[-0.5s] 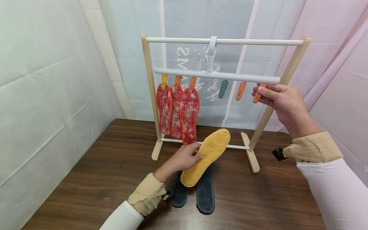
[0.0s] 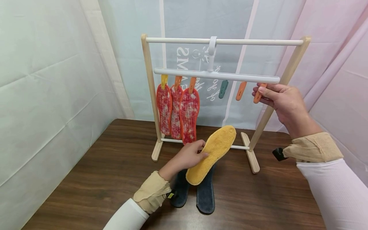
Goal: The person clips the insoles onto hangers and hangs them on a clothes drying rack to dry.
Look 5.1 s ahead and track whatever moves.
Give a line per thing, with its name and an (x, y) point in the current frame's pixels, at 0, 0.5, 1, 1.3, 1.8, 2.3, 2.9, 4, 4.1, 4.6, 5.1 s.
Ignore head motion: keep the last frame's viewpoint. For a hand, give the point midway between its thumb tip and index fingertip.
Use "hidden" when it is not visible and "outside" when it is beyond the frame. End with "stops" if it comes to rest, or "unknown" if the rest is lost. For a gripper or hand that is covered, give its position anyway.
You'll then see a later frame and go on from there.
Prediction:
yellow insole: (212, 155) (216, 150) (219, 146) (223, 142) (227, 139) (231, 135) (235, 132) (240, 129) (241, 129) (245, 126) (246, 122)
left hand: (212, 153) (217, 149) (220, 145) (223, 142) (228, 138) (232, 134) (235, 130) (239, 128) (240, 129) (230, 141) (208, 147)

